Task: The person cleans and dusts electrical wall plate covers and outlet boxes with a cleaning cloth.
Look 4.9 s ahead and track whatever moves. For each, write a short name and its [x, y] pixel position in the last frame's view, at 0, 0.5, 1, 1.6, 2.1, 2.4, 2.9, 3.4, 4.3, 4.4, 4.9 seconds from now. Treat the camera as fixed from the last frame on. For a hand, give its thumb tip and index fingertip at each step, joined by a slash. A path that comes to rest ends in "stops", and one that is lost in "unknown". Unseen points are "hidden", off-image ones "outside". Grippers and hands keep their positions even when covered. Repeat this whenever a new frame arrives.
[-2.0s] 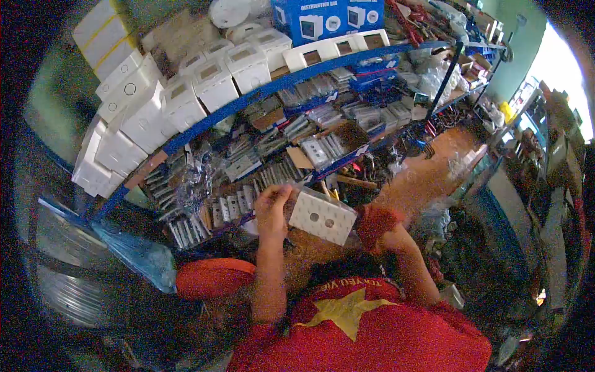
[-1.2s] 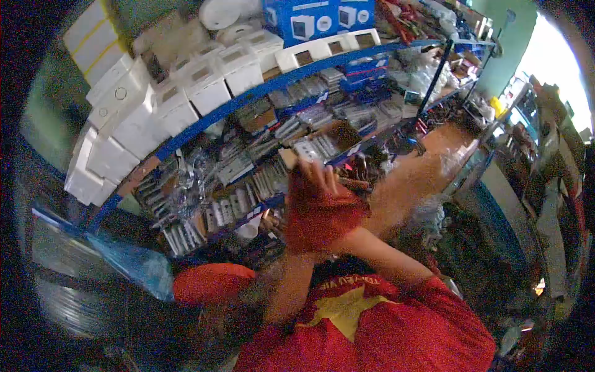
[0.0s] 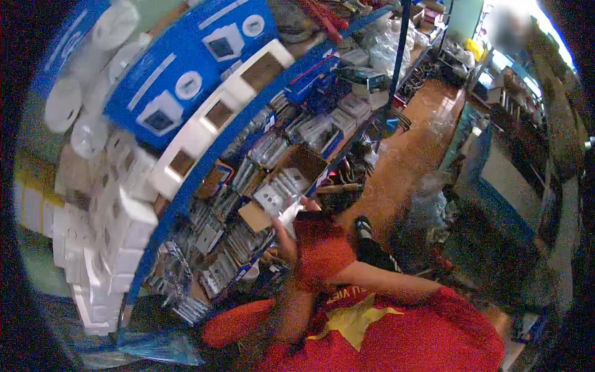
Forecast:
orange cleaning cloth: [322, 249] [376, 167] [381, 168] [396, 168] [278, 150] [249, 258] [234, 302] [239, 308] [279, 275] [250, 284] [298, 304]
wrapped white two-hole wall plate: [290, 219] [292, 175] [298, 177] hidden hidden hidden hidden hidden hidden hidden hidden
wrapped white two-hole wall plate: hidden hidden hidden [314, 116] [269, 161] [217, 222] [208, 288] [200, 317] [242, 318] [244, 310] [251, 275]
left hand: [268, 218]/[291, 197] [277, 158]/[274, 165] [297, 170]/[276, 161] [313, 126]/[307, 116] [253, 174]/[269, 161] [212, 249]/[230, 224] [200, 310]/[208, 277] [196, 330]/[200, 293] [240, 337]/[242, 301] [250, 337]/[254, 304] [220, 339]/[193, 310]
right hand: [299, 250]/[299, 224] [374, 168]/[362, 165] [377, 161]/[366, 163] [385, 165]/[378, 162] [264, 170]/[258, 150] [229, 260]/[217, 235] [225, 317]/[209, 299] [230, 324]/[217, 304] [254, 295]/[250, 275] [236, 307]/[234, 287] [283, 309]/[271, 292]

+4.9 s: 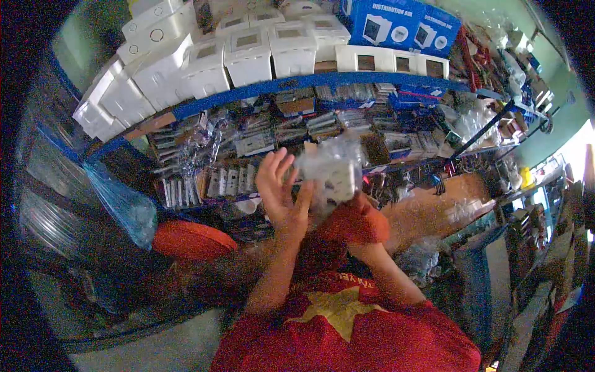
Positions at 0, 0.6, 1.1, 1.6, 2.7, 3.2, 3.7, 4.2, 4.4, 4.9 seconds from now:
orange cleaning cloth: [351, 227] [330, 209] [362, 193] [395, 176] [445, 187] [431, 180] [419, 174] [433, 198] [437, 200] [443, 196]
wrapped white two-hole wall plate: hidden hidden hidden hidden [362, 157] [351, 141] [406, 148] [406, 129] [413, 137] [433, 186]
wrapped white two-hole wall plate: [331, 177] [297, 178] [323, 167] [370, 166] [433, 166] [416, 161] [407, 149] [408, 129] [415, 137] [435, 185]
left hand: [312, 191]/[285, 154] [295, 197]/[305, 175] [333, 204]/[339, 196] [369, 189]/[371, 185] [362, 159]/[358, 155] [355, 148]/[346, 142] [411, 155]/[401, 152] [401, 134]/[397, 120] [415, 141]/[407, 130] [410, 149]/[407, 147]
right hand: [331, 225]/[336, 202] [296, 198]/[315, 172] [348, 175]/[358, 156] [383, 175]/[381, 173] [435, 190]/[435, 180] [425, 183]/[422, 179] [414, 177]/[413, 170] [428, 198]/[426, 195] [430, 195]/[430, 192] [435, 187]/[435, 186]

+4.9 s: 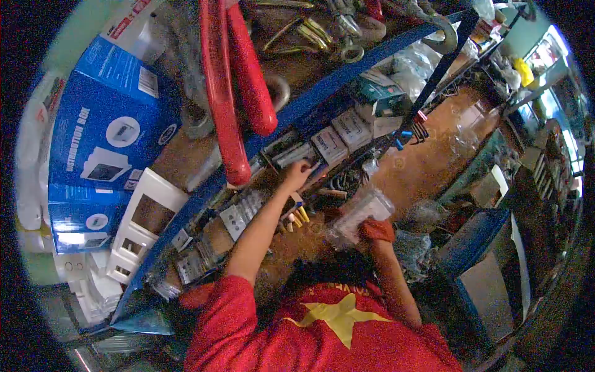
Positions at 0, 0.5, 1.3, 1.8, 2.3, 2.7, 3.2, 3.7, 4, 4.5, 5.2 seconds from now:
orange cleaning cloth: [377, 231] [384, 225] [301, 152] [296, 163] [321, 232] [188, 345] [172, 340] [179, 338] [181, 362] [182, 352] [212, 352]
wrapped white two-hole wall plate: [359, 219] [368, 211] hidden hidden [296, 163] stops
wrapped white two-hole wall plate: [363, 216] [371, 208] hidden hidden [297, 160] stops
wrapped white socket plate with round hole: hidden [300, 159] [276, 265] [271, 268] [215, 293] [208, 322] [203, 353] [190, 359] [172, 337] [206, 366] [169, 355]
left hand: [314, 174]/[311, 171] [298, 168]/[295, 163] [266, 269]/[265, 264] [256, 275]/[258, 269] [200, 293]/[214, 276] [198, 334]/[201, 315] [184, 348]/[183, 330] [184, 362]/[178, 342] [177, 352]/[179, 334] [187, 358]/[184, 336] [175, 367]/[159, 345]
right hand: [360, 225]/[364, 217] [371, 215]/[375, 209] [290, 159]/[287, 150] [294, 160]/[292, 152] [342, 220]/[342, 200] [182, 340]/[169, 327] [176, 346]/[160, 336] [175, 341]/[160, 324] [175, 357]/[160, 347] [186, 363]/[177, 348] [198, 345]/[189, 331]

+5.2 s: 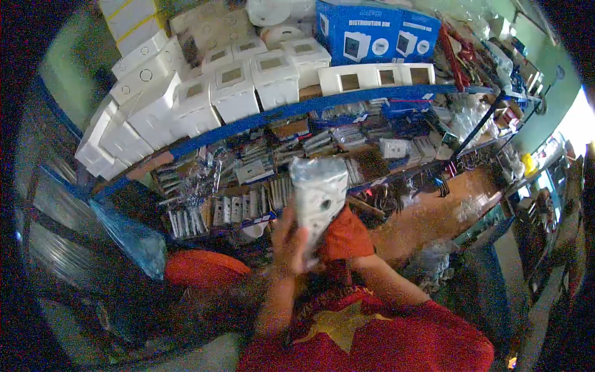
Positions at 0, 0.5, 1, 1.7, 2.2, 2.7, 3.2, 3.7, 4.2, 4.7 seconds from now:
orange cleaning cloth: [346, 238] [339, 210] [385, 197] [432, 152] [437, 149] [429, 174] [437, 201] [439, 210] stops
wrapped white two-hole wall plate: [394, 149] [394, 149] [394, 149] [394, 149] [394, 149] [394, 149] [396, 150] [399, 151] [368, 152] [362, 169]
wrapped white two-hole wall plate: [394, 148] [394, 148] [394, 148] [394, 148] [394, 148] [394, 148] [394, 148] [400, 151] [368, 149] [363, 168]
wrapped white socket plate with round hole: [318, 200] [360, 181] [394, 165] [422, 135] [442, 151] [426, 142] [395, 141] hidden hidden hidden
left hand: [306, 230]/[287, 191] [322, 214]/[320, 178] [393, 166]/[385, 142] [416, 124]/[418, 123] [436, 135]/[430, 134] [429, 148]/[417, 141] [394, 150]/[398, 141] [399, 155]/[396, 148] [368, 148]/[364, 148] [369, 167]/[360, 164]
right hand: [326, 228]/[329, 200] [323, 247]/[311, 204] [368, 188]/[362, 169] [427, 136]/[424, 135] [427, 150]/[425, 144] [422, 178]/[419, 170] [431, 200]/[429, 195] [433, 207]/[432, 207] stops

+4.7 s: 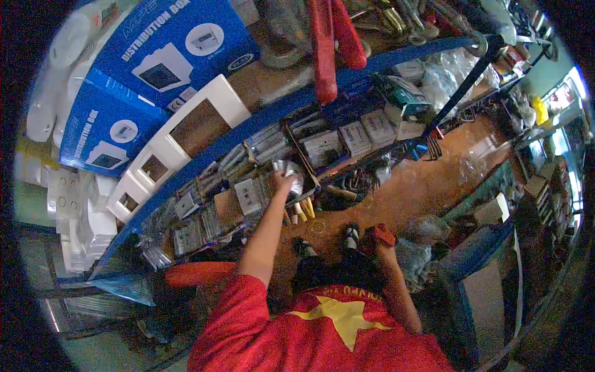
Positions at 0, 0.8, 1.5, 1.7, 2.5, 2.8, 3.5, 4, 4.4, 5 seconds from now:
orange cleaning cloth: [380, 236] [381, 232] [397, 228] [389, 215] [223, 278] [212, 308] [210, 341] [212, 346] outside [197, 309]
wrapped white two-hole wall plate: [290, 177] [301, 170] hidden hidden hidden hidden hidden hidden hidden hidden
wrapped white two-hole wall plate: [292, 175] [304, 169] hidden hidden hidden hidden hidden hidden hidden hidden
wrapped white multi-outlet socket plate: hidden hidden [324, 146] [313, 156] [197, 262] [149, 311] [160, 329] [186, 312] [183, 322] hidden
left hand: [296, 174]/[288, 171] [305, 176]/[292, 166] [325, 156]/[319, 145] [312, 157]/[309, 145] [187, 292]/[205, 262] [145, 322]/[143, 294] [146, 331]/[142, 301] [164, 300]/[173, 289] [167, 316]/[169, 297] [194, 288]/[200, 274]
right hand: [372, 231]/[370, 235] [375, 229]/[374, 225] [385, 222]/[387, 219] [379, 204]/[388, 194] [214, 295]/[204, 270] [216, 317]/[212, 305] [217, 354]/[192, 330] [213, 365]/[220, 332] outside/[231, 353] [198, 317]/[191, 303]

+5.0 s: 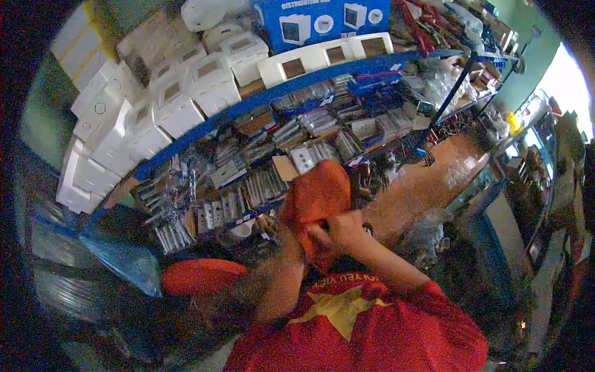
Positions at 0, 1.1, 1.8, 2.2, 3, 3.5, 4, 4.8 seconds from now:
orange cleaning cloth: [318, 205] [328, 208] [379, 188] [428, 197] [359, 186] [377, 181] [357, 182] [355, 217]
wrapped white multi-outlet socket plate: hidden [307, 214] [311, 199] [306, 186] [321, 185] [332, 185] [327, 182] [330, 188]
left hand: [302, 194]/[303, 185] [297, 206]/[306, 193] [265, 187]/[277, 170] [256, 181]/[268, 159] [278, 189]/[289, 162] [283, 197]/[299, 172] [321, 189]/[337, 169] [318, 185]/[324, 159]
right hand: [312, 223]/[314, 195] [324, 200]/[321, 182] [420, 172]/[394, 158] [391, 189]/[402, 151] [351, 174]/[355, 167] [379, 170]/[376, 160] [332, 221]/[337, 195] [341, 201]/[340, 186]

